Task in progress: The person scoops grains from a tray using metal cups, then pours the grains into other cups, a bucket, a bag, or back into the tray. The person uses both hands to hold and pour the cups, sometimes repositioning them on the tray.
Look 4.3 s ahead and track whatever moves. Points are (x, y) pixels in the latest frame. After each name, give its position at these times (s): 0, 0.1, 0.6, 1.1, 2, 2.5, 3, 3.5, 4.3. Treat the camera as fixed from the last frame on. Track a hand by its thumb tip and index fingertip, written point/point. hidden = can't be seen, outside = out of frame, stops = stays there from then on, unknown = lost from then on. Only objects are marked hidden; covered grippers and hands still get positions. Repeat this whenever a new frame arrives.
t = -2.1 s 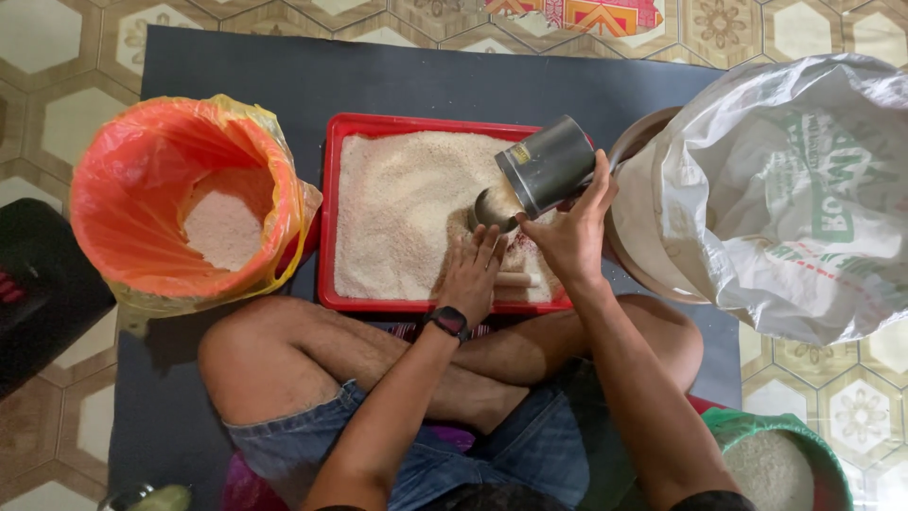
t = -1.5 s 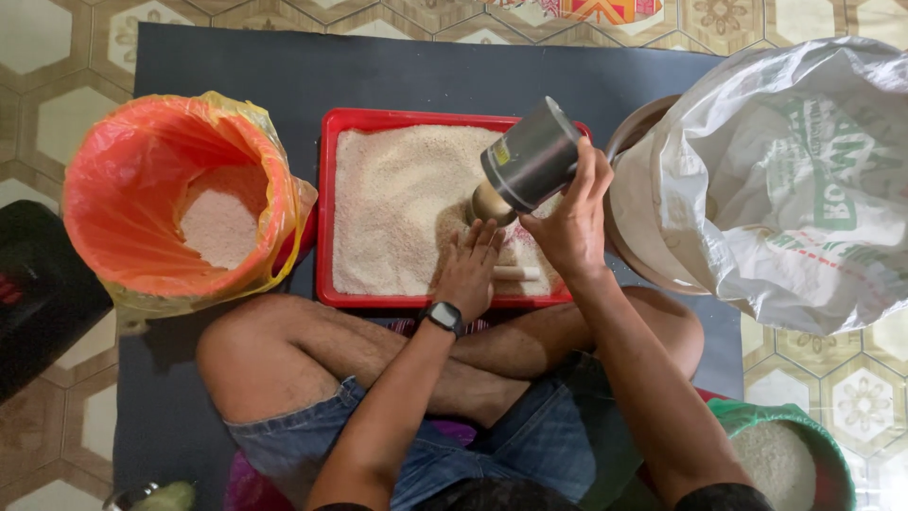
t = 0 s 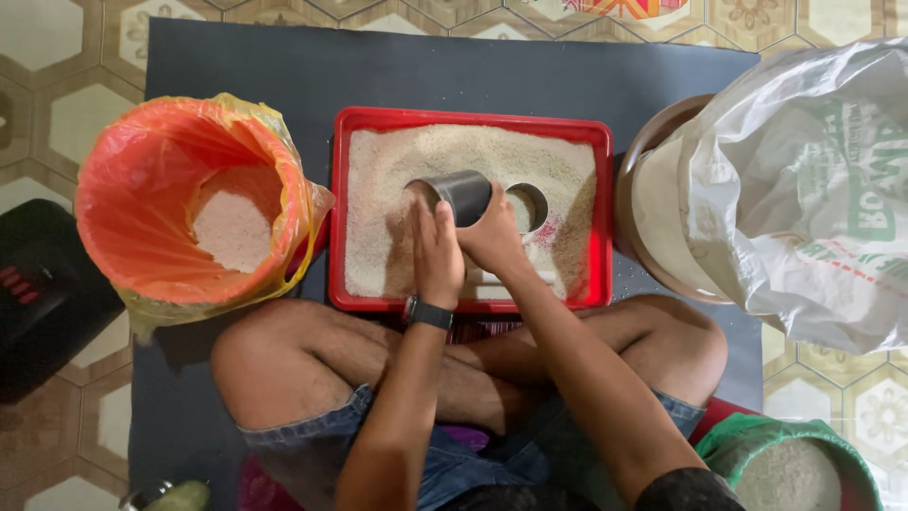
large steel mug: (454, 199) (453, 200) (540, 190) (584, 193) (579, 193) stops
short white pipe: (508, 278) (508, 278) (508, 278) (508, 278) (508, 278) (525, 288) (523, 294) (515, 295) (498, 259)
left hand: (444, 201)/(422, 197) (449, 204)/(432, 188) (467, 235)/(467, 208) (504, 242)/(507, 225) (488, 306)/(491, 295) (493, 304)/(487, 287) (488, 302)/(485, 291) (481, 301)/(481, 286) (462, 280)/(465, 255)
right hand: (430, 228)/(486, 181) (435, 222)/(488, 185) (540, 208)/(561, 186) (566, 214)/(641, 192) (539, 234)/(636, 182) stops

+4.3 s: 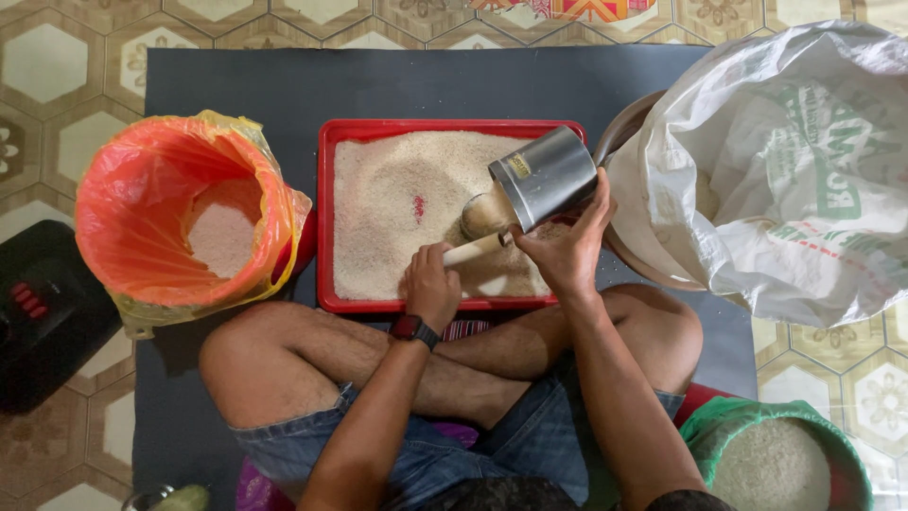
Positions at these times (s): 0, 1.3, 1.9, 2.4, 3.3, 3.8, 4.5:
large steel mug: (543, 177) (538, 179) (552, 173) (556, 170) (561, 222) stops
short white pipe: (472, 250) (441, 237) (437, 234) (428, 222) (487, 181) (498, 220) (500, 218)
left hand: (449, 275)/(450, 250) (435, 263)/(427, 238) (433, 262)/(425, 237) (432, 258)/(425, 236) (467, 213)/(468, 181) (467, 247)/(478, 216) (469, 243)/(476, 221)
right hand: (511, 228)/(606, 162) (507, 229)/(598, 159) (517, 223)/(614, 160) (533, 215)/(613, 165) (577, 230)/(563, 245) (573, 222)/(568, 239) (567, 228)/(563, 242)

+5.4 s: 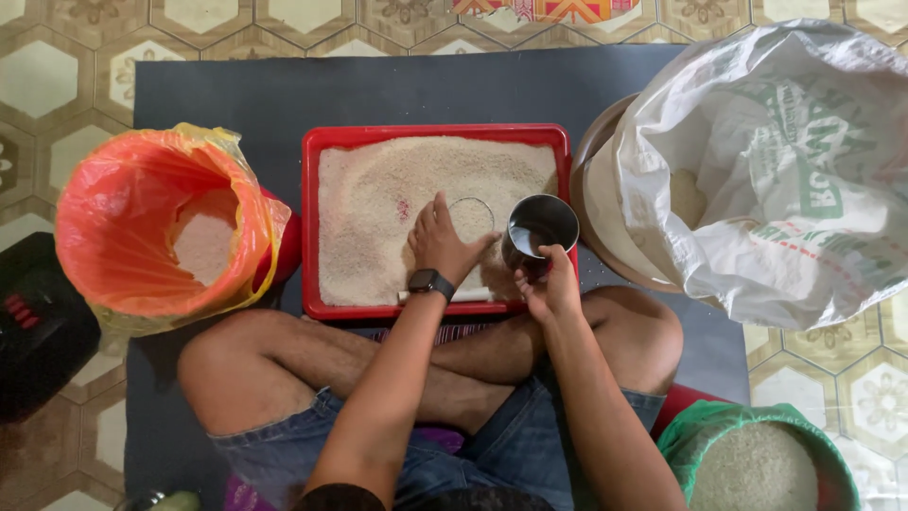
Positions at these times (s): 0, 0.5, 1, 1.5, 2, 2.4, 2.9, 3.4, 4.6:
large steel mug: (539, 234) (540, 232) (535, 228) (534, 229) (534, 229) (533, 230) (526, 225) (519, 224) (527, 234)
small steel measuring cup: (470, 223) (470, 221) (343, 192) (160, 201) (133, 207) (134, 204) (135, 203) (150, 205) (373, 256)
left hand: (498, 239)/(441, 191) (487, 243)/(455, 192) (390, 203)/(301, 160) (132, 186)/(57, 182) (64, 201)/(95, 183) (51, 203)/(96, 180) (54, 202)/(98, 178) (102, 196)/(89, 185) (407, 264)/(345, 234)
right hand: (542, 241)/(540, 251) (542, 239)/(542, 250) (541, 237)/(537, 247) (545, 244)/(537, 242) (545, 245)/(536, 242) (543, 246)/(533, 245) (539, 239)/(537, 239) (519, 240)/(570, 229) (495, 263)/(556, 218)

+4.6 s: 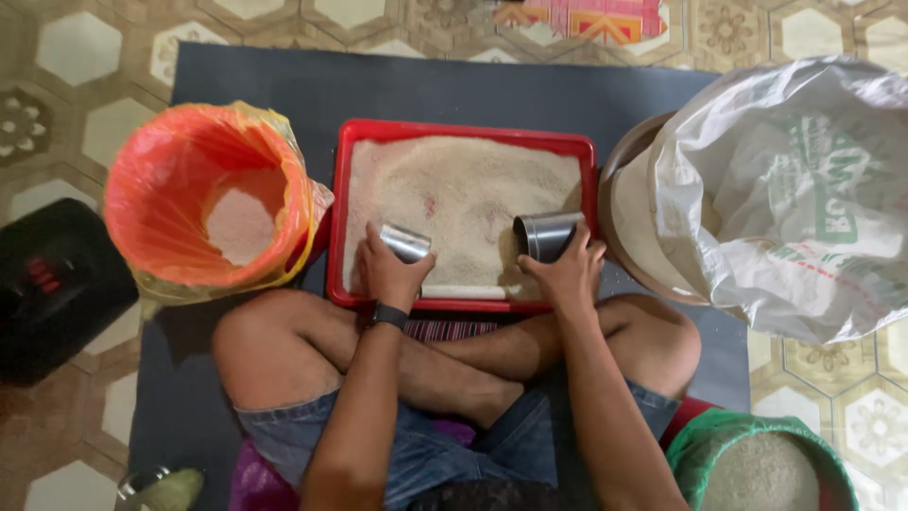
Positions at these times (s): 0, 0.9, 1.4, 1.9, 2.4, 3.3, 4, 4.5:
large steel mug: (550, 236) (537, 187) (483, 208) (491, 219) (554, 179) (560, 150) stops
small steel measuring cup: (403, 244) (404, 226) (391, 236) (428, 199) (466, 191) (491, 205) stops
left hand: (430, 257)/(370, 223) (435, 240)/(385, 230) (429, 256)/(364, 233) (451, 206)/(402, 193) (475, 223)/(483, 197) (465, 265)/(454, 247) (314, 209)/(293, 183) (344, 182)/(307, 155)
right hand: (517, 261)/(579, 223) (512, 205)/(571, 162) (468, 246)/(499, 190) (504, 222)/(516, 220) (564, 201)/(594, 174) (546, 192)/(604, 121) (541, 190)/(602, 112) (538, 191)/(598, 115)

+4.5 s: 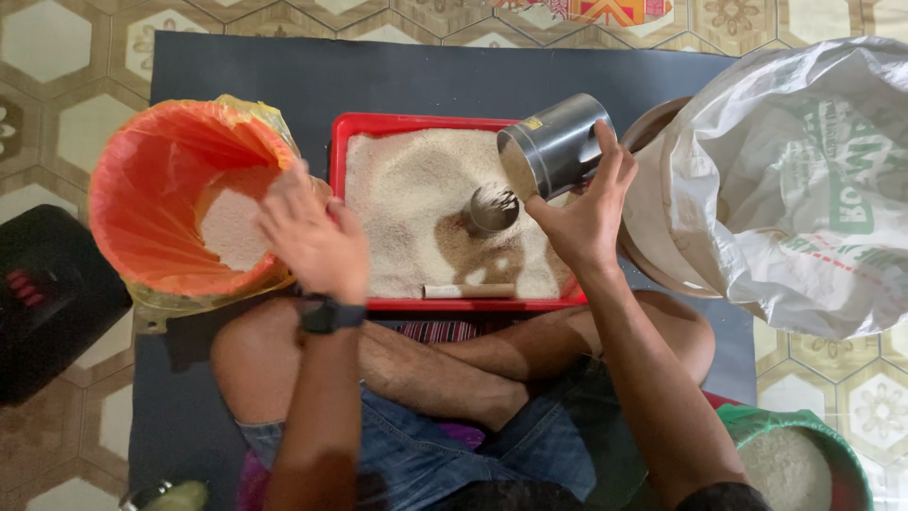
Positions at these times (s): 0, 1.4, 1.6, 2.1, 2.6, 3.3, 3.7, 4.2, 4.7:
large steel mug: (555, 148) (563, 144) (567, 143) (565, 144) (565, 144) (565, 139) (561, 140) (558, 139) (547, 176)
short white pipe: (470, 291) (484, 288) (485, 286) (481, 279) (478, 264) (451, 236) (449, 236) (440, 230) (419, 219)
left hand: (333, 185)/(293, 158) (464, 284)/(464, 286) (465, 283)/(463, 285) (462, 277)/(462, 277) (457, 267)/(459, 256) (444, 259)/(443, 236) (445, 258)/(443, 235) (436, 253)/(431, 230) (417, 246)/(406, 226)
right hand: (537, 195)/(600, 117) (544, 199)/(605, 112) (546, 199)/(609, 112) (545, 201)/(609, 111) (544, 202)/(607, 112) (544, 203)/(607, 110) (543, 203)/(603, 109) (541, 202)/(594, 109) (538, 229)/(570, 155)

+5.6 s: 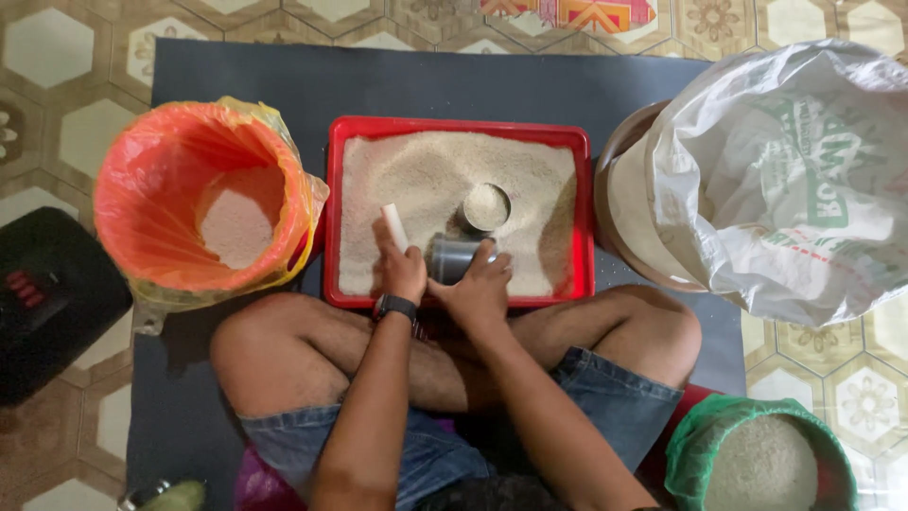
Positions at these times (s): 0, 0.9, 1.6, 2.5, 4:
large steel mug: (461, 261) (487, 247) (557, 167) (550, 150) (541, 240)
short white pipe: (396, 230) (381, 215) (406, 216) (415, 221) (436, 202)
left hand: (408, 254)/(392, 245) (387, 213)/(389, 205) (433, 236)/(425, 225) (432, 244)/(434, 235) (442, 235)/(429, 213)
right hand: (424, 282)/(491, 241) (486, 261)/(531, 249) (526, 209)/(594, 144) (523, 204)/(575, 125) (521, 265)/(557, 218)

